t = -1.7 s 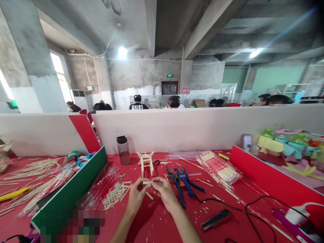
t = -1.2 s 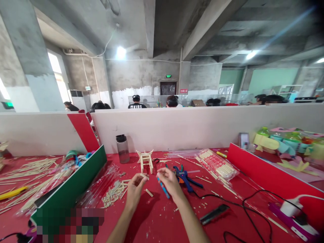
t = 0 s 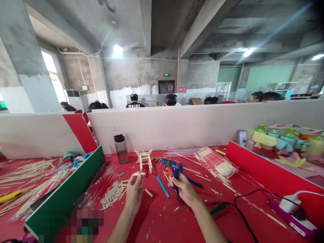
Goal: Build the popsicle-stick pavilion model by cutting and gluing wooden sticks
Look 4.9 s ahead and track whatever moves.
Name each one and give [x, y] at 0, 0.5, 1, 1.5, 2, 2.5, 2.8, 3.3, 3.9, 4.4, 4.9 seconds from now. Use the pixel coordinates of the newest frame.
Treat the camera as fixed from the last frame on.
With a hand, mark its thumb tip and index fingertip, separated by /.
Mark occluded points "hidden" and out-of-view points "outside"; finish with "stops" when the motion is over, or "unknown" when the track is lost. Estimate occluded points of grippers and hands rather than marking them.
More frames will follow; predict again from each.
blue hot glue gun: [174, 168] [168, 177] [167, 177] [166, 178] [166, 177] [168, 176] [167, 176] [167, 177] [167, 179] [172, 174] [170, 178]
short wooden stick piece: [140, 174] [141, 175] [142, 175] [141, 176] [142, 175] [142, 176] [142, 176] [142, 176] [142, 176] [144, 175] [149, 179]
left hand: [141, 175]/[140, 174] [142, 176]/[141, 175] [143, 177]/[142, 175] [143, 176]/[142, 174] [142, 177]/[141, 174] [143, 177]/[142, 175] [143, 177]/[142, 175] [142, 177]/[142, 174] [142, 177]/[142, 174] [146, 178]/[147, 177] [148, 182]/[152, 177]
right hand: [172, 177]/[173, 179] [165, 177]/[166, 187] [165, 177]/[168, 189] [165, 177]/[169, 191] [165, 178]/[169, 190] [167, 176]/[165, 187] [166, 177]/[165, 189] [165, 177]/[167, 190] [165, 179]/[167, 191] [173, 174]/[170, 184] [168, 179]/[172, 190]

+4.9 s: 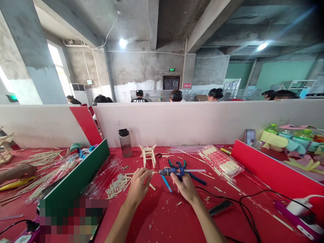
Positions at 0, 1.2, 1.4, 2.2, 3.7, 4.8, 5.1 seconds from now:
blue hot glue gun: [174, 173] [174, 172] [175, 173] [174, 173] [175, 173] [176, 174] [185, 168]
right hand: [172, 174]/[175, 185] [173, 173]/[176, 184] [173, 174]/[172, 181] [172, 174]/[175, 183] [173, 174]/[178, 184] [175, 173]/[178, 184] [180, 178]/[181, 175]

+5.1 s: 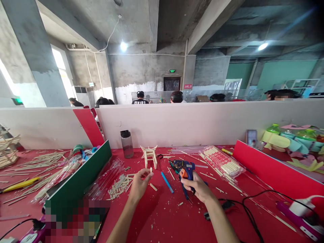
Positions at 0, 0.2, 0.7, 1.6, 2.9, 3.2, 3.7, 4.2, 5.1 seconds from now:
blue hot glue gun: [186, 169] [187, 169] [190, 177] stops
short wooden stick piece: [151, 171] [149, 170] [143, 162] [150, 158] [152, 162] stops
left hand: [152, 173]/[152, 175] [151, 172]/[151, 175] [146, 162]/[145, 164] [150, 159]/[152, 160] [153, 162]/[155, 163] [154, 162]/[155, 164] [153, 163]/[154, 164] stops
right hand: [181, 178]/[182, 175] [183, 174]/[185, 177] [186, 180]/[190, 185] [160, 156]/[158, 155] unknown

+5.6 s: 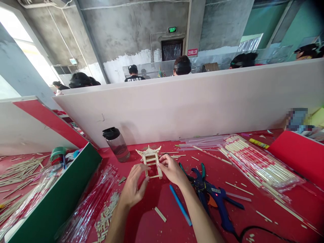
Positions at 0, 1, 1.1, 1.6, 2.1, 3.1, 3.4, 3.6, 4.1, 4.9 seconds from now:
blue hot glue gun: [217, 195] [217, 195] [217, 195] [217, 195] [217, 195] [217, 195] [217, 195] [216, 195] [214, 194] [212, 181]
wooden stick pavilion model: [151, 162] [151, 167] [151, 169] [145, 176] [140, 181] [151, 177] [151, 177] [150, 186] stops
short wooden stick piece: [160, 214] [160, 214] [160, 214] [160, 214] [160, 214] [160, 214] [160, 214] [160, 214] [159, 213] [159, 201]
left hand: [148, 178]/[151, 171] [147, 172]/[144, 169] [147, 171]/[141, 169] [144, 169]/[141, 165] [148, 167]/[147, 164] [147, 172]/[146, 171] [144, 171]/[144, 170] [140, 173]/[142, 171] [157, 225]/[165, 221] [162, 212]/[166, 207]
right hand: [160, 164]/[160, 162] [160, 166]/[161, 163] [160, 167]/[161, 163] [160, 166]/[159, 167] [146, 164]/[148, 167] [158, 166]/[160, 160] [160, 165]/[162, 160] [168, 164]/[168, 159] [206, 193]/[216, 203] [213, 195]/[216, 199]

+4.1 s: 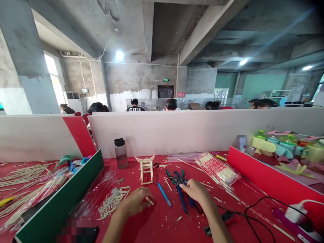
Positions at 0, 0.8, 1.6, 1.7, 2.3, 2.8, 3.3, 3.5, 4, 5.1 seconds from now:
blue hot glue gun: [188, 186] [187, 177] [176, 179] [175, 179] [174, 180] [174, 179] [176, 179] [175, 179] [175, 179] [175, 182]
short wooden stick piece: [149, 200] [150, 186] [148, 181] [148, 181] [151, 182] stops
left hand: [148, 204]/[154, 202] [152, 187]/[154, 187] [150, 180]/[151, 181] [150, 180]/[151, 181] [153, 182]/[153, 184] [152, 181]/[152, 184] [153, 182]/[153, 183] stops
right hand: [182, 183]/[188, 190] [185, 182]/[188, 186] [175, 178]/[173, 190] [175, 178]/[174, 190] [173, 178]/[177, 192] [173, 179]/[177, 192] [175, 179]/[175, 190] stops

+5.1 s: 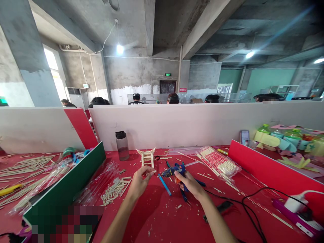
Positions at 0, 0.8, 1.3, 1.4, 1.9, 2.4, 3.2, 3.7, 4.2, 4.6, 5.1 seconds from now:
short wooden stick piece: [151, 172] [152, 173] [154, 174] [154, 175] [155, 175] [155, 175] [155, 175] [155, 176] [155, 177] [155, 178] [156, 179]
left hand: [154, 172]/[154, 172] [155, 173]/[152, 173] [156, 175]/[157, 175] [156, 175]/[157, 175] [156, 176]/[156, 178] [156, 176]/[155, 177] [156, 177]/[156, 177] [155, 176]/[155, 177] [156, 177]/[156, 177] [157, 176]/[157, 179] [159, 177]/[157, 180]

